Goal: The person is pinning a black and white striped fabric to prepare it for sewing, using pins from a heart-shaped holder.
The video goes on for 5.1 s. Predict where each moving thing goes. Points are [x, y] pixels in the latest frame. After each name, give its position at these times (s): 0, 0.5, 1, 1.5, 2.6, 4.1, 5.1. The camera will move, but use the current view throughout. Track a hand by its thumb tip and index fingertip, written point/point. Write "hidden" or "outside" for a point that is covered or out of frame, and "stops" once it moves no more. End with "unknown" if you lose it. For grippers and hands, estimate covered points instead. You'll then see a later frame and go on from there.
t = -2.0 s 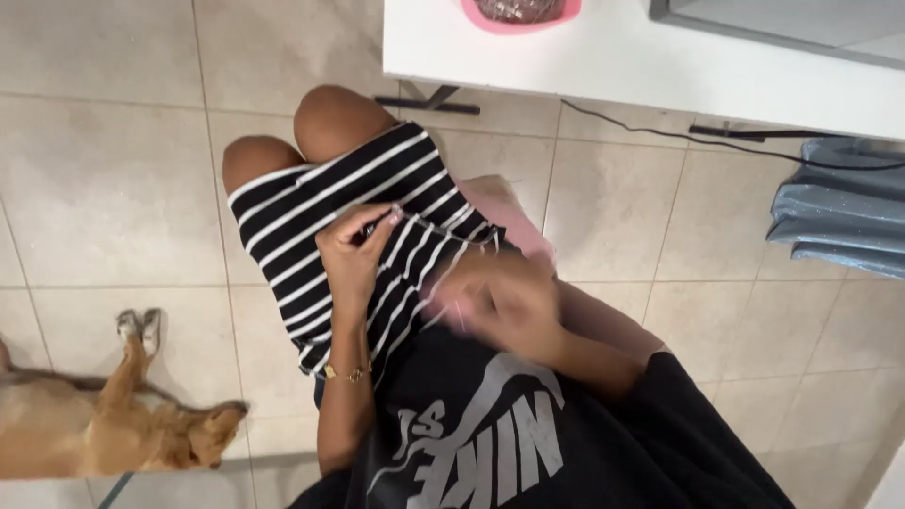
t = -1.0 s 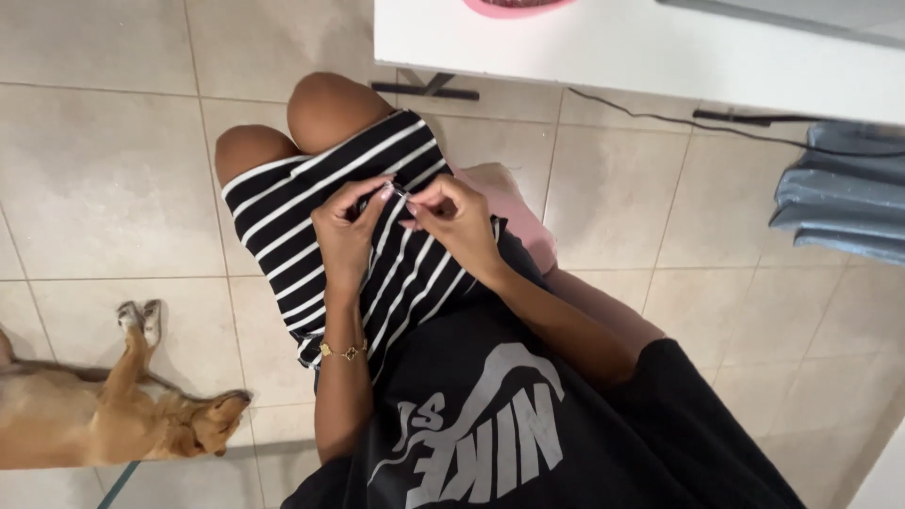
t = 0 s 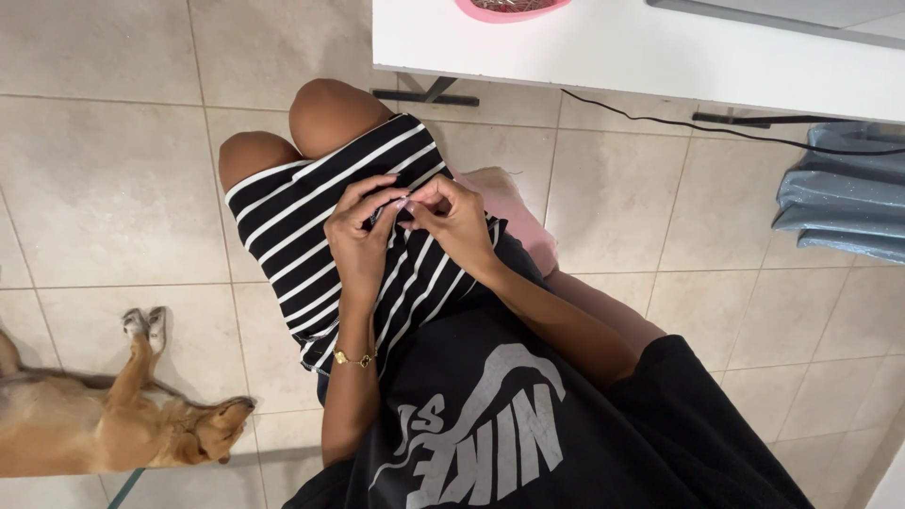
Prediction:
left hand: [402, 196]/[406, 190] [403, 193]/[401, 184] [399, 195]/[391, 183] [396, 197]/[387, 181] [385, 203]/[381, 184] [394, 195]/[381, 176] [399, 200]/[387, 193]
right hand: [405, 205]/[405, 197] [408, 203]/[410, 200] [409, 207]/[410, 206] [410, 206]/[419, 181] outside [447, 221]/[448, 227] [402, 211]/[407, 206]

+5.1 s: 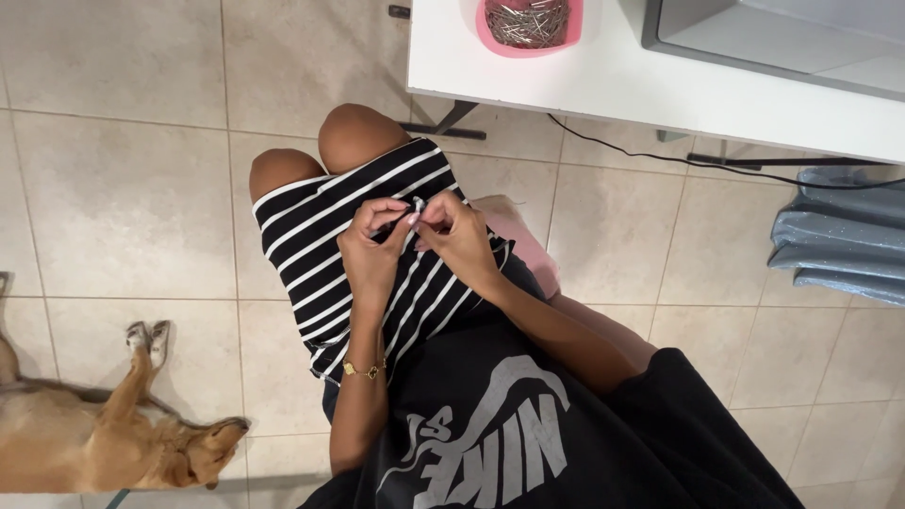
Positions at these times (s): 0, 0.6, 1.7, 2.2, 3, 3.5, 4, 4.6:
black and white striped fabric: [375, 252] [373, 253] [378, 273] [411, 354] [377, 328] [385, 303] [379, 307] [389, 309]
left hand: [416, 213]/[405, 206] [409, 206]/[394, 194] [440, 262]/[404, 271] [447, 480]/[380, 495] [264, 353]/[263, 354] [344, 287]/[323, 274] [324, 296]/[317, 301] [320, 294]/[322, 301]
right hand: [417, 224]/[422, 220] [413, 228]/[430, 227] [424, 255]/[421, 229] [474, 284]/[473, 263] [417, 262]/[391, 240] [388, 235]/[359, 230] [384, 311]/[390, 314] [350, 293]/[360, 277]

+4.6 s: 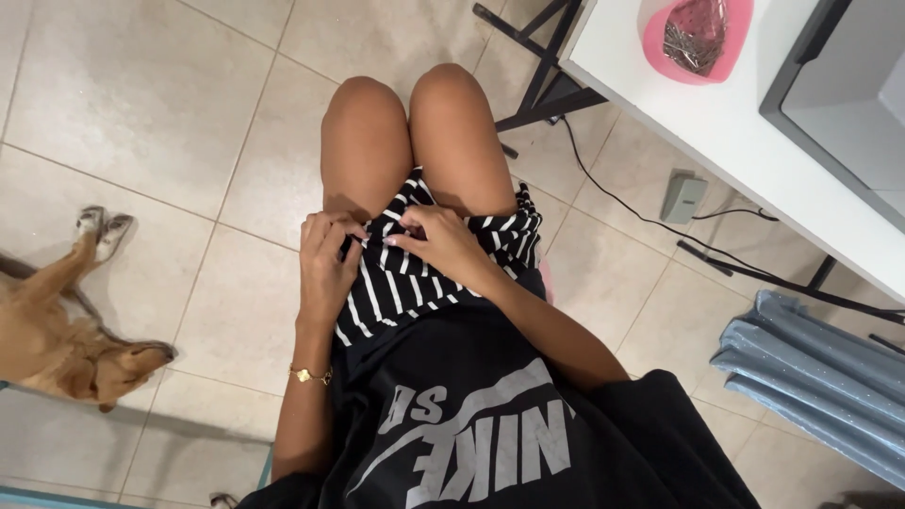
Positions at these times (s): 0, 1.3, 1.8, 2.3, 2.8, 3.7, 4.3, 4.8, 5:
black and white striped fabric: [421, 269] [410, 265] [404, 257] [405, 258] [402, 260] [420, 283] [481, 384] outside outside
left hand: [359, 231]/[362, 237] [375, 206]/[359, 200] [373, 193]/[364, 188] [368, 192]/[364, 186] [367, 193]/[370, 187] [413, 260]/[394, 239] [406, 432]/[377, 422] outside [398, 479]/[385, 483]
right hand: [390, 240]/[402, 228] [360, 187]/[359, 175] [368, 243]/[374, 240] [368, 235]/[369, 233] [378, 184]/[379, 180] [414, 239]/[403, 231] [603, 347]/[605, 335] outside [705, 462]/[713, 455]

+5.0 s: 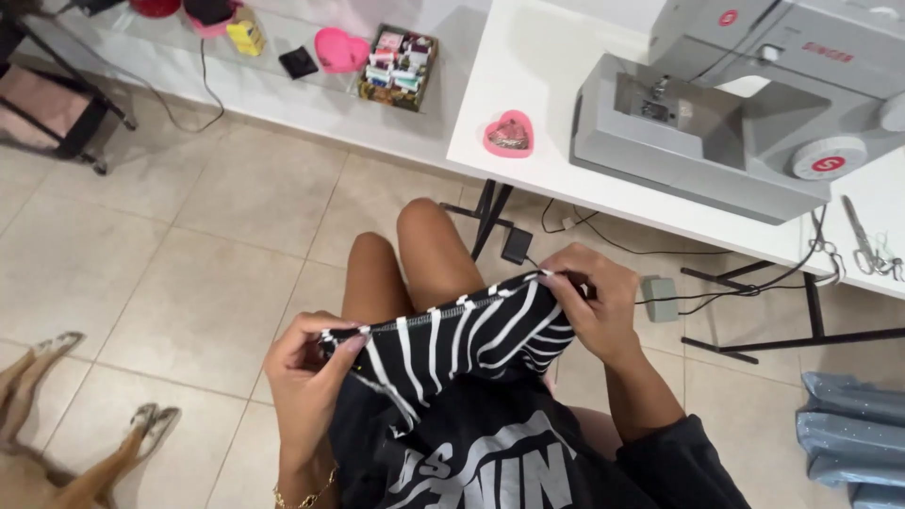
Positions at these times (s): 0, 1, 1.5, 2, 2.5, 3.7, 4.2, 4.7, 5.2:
black and white striped fabric: [450, 342] [421, 292] [401, 278] [417, 299] [413, 271] [428, 258] [460, 220] [497, 317] [447, 301]
left hand: [364, 334]/[354, 333] [359, 273]/[367, 272] [342, 267]/[349, 269] [321, 301]/[325, 303] [388, 239]/[386, 238] [395, 249]/[402, 244] [446, 201]/[460, 201] [414, 287]/[422, 279] [405, 253]/[415, 243]
right hand: [547, 273]/[549, 267] [430, 212]/[432, 203] [389, 239]/[390, 238] [461, 215]/[462, 204] [400, 233]/[404, 224] [446, 247]/[448, 243] [531, 248]/[518, 245] [592, 290]/[576, 286] [498, 259]/[496, 258]

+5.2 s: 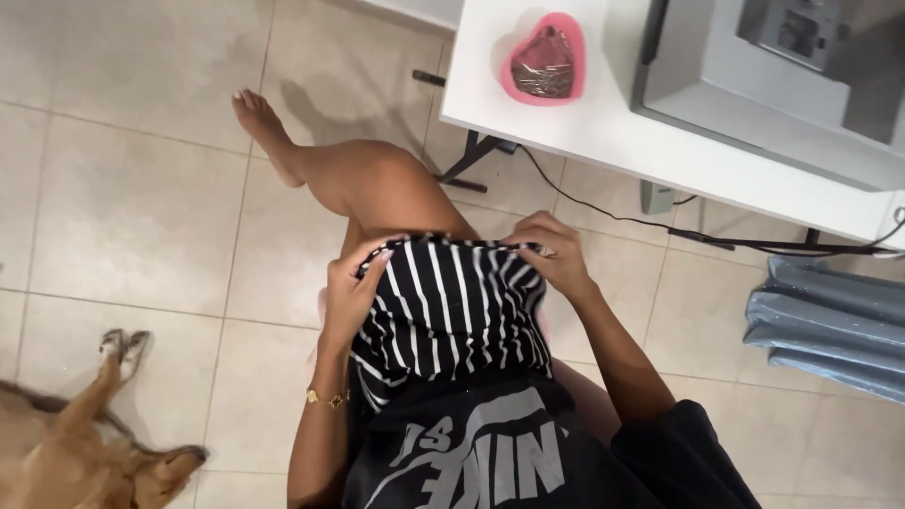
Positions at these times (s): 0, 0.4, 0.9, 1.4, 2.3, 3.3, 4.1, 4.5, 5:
black and white striped fabric: [447, 311] [436, 304] [426, 301] [418, 303] [417, 309] [434, 291] [434, 290] [440, 288] [444, 290]
metal sewing pin: hidden hidden hidden hidden hidden hidden [541, 64] [566, 87] [401, 258]
left hand: [389, 250]/[401, 235] [384, 242]/[393, 228] [391, 248]/[387, 230] [384, 252]/[382, 233] [383, 257]/[382, 248] [379, 248]/[376, 239] [382, 248]/[378, 238] [391, 247]/[387, 235] [399, 244]/[396, 232]
right hand: [509, 246]/[506, 241] [502, 255]/[501, 256] [395, 239]/[397, 232] [383, 245]/[389, 237] [381, 245]/[381, 244] [540, 84]/[542, 69] [553, 68]/[549, 63] [565, 78]/[572, 91] [407, 262]/[405, 255]

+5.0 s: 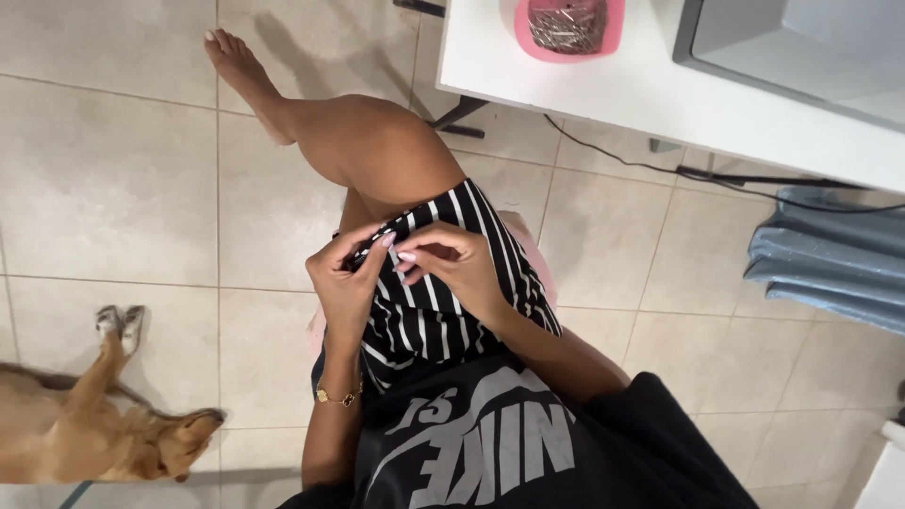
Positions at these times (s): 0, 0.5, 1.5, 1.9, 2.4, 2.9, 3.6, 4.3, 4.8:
black and white striped fabric: [445, 286] [459, 288] [457, 292] [456, 292] [449, 304] [450, 303] [454, 301] [459, 301] [458, 294]
left hand: [392, 235]/[387, 223] [383, 238]/[386, 225] [378, 243]/[365, 229] [381, 245]/[359, 242] [406, 253]/[380, 224] [404, 251]/[407, 243] [397, 253]/[401, 253] [399, 263]/[414, 248] [425, 225]/[407, 206]
right hand: [402, 257]/[399, 249] [396, 256]/[409, 240] [387, 254]/[417, 249] [388, 256]/[422, 256] [405, 237]/[409, 229] [423, 240]/[431, 241] [428, 250]/[446, 239] [448, 251]/[452, 239] [437, 218]/[439, 207]

